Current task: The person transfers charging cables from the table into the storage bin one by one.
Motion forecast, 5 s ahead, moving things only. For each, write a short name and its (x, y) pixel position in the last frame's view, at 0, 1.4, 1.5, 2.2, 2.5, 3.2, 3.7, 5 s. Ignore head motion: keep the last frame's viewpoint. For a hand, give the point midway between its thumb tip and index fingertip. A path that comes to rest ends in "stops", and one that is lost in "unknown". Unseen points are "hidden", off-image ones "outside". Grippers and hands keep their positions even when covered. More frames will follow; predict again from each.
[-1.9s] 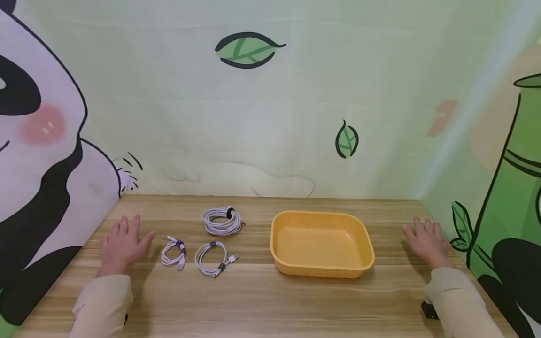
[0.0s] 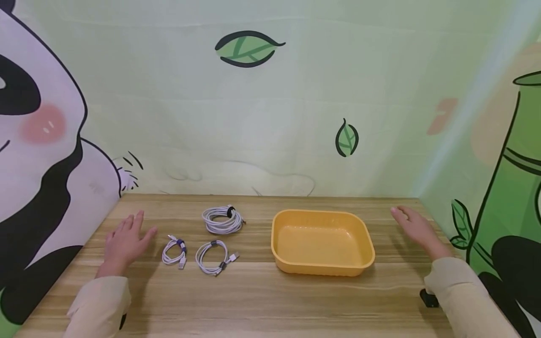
right hand: (383, 204) (372, 208) (372, 208) (365, 214) (362, 217) (356, 220) (356, 222) (354, 224)

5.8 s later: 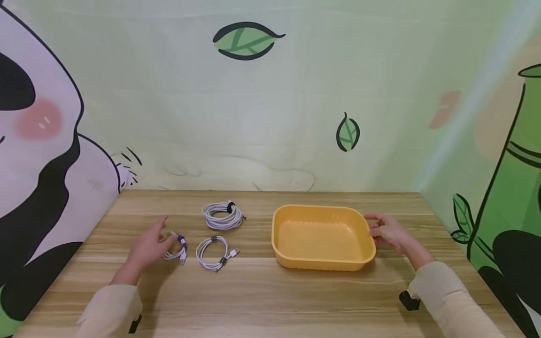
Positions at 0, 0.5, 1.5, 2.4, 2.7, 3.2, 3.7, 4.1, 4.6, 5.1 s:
left hand: (177, 220) (182, 221) (194, 228) (204, 232) (205, 233) (207, 237) (207, 238) (206, 239) (207, 242) (208, 245)

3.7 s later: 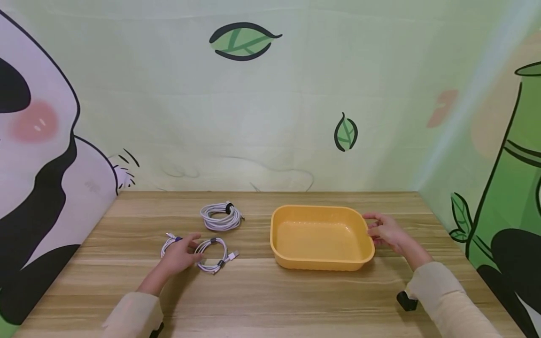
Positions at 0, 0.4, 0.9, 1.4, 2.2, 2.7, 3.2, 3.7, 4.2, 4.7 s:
medium coiled white cable with two dark ties: (212, 255) (212, 256) (212, 258) (212, 261) (213, 262) (213, 261) (215, 257) (218, 252) (223, 248) (230, 242)
left hand: (205, 240) (205, 240) (205, 243) (207, 246) (208, 246) (209, 244) (211, 241) (213, 235) (218, 232) (224, 226)

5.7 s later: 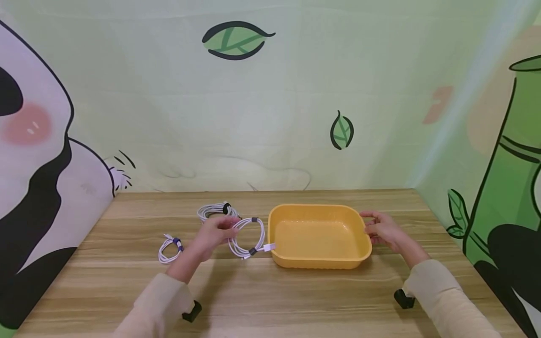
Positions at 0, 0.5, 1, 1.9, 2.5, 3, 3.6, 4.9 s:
medium coiled white cable with two dark ties: (247, 238) (255, 234) (265, 230) (287, 229) (294, 231) (294, 235) stops
left hand: (239, 221) (245, 219) (256, 215) (276, 213) (282, 215) stops

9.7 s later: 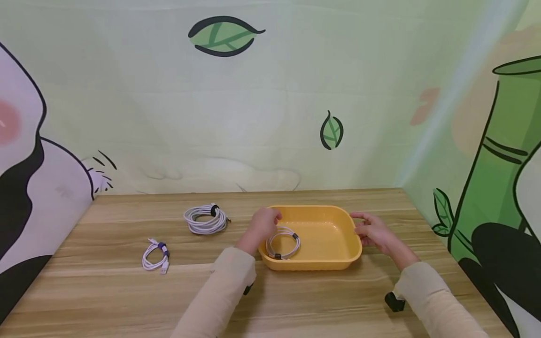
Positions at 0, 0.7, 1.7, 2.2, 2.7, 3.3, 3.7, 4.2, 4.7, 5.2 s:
left hand: (272, 218) (273, 219) (276, 213) (263, 207) (239, 203) (216, 206) (206, 210) (199, 211) (195, 209) (194, 209)

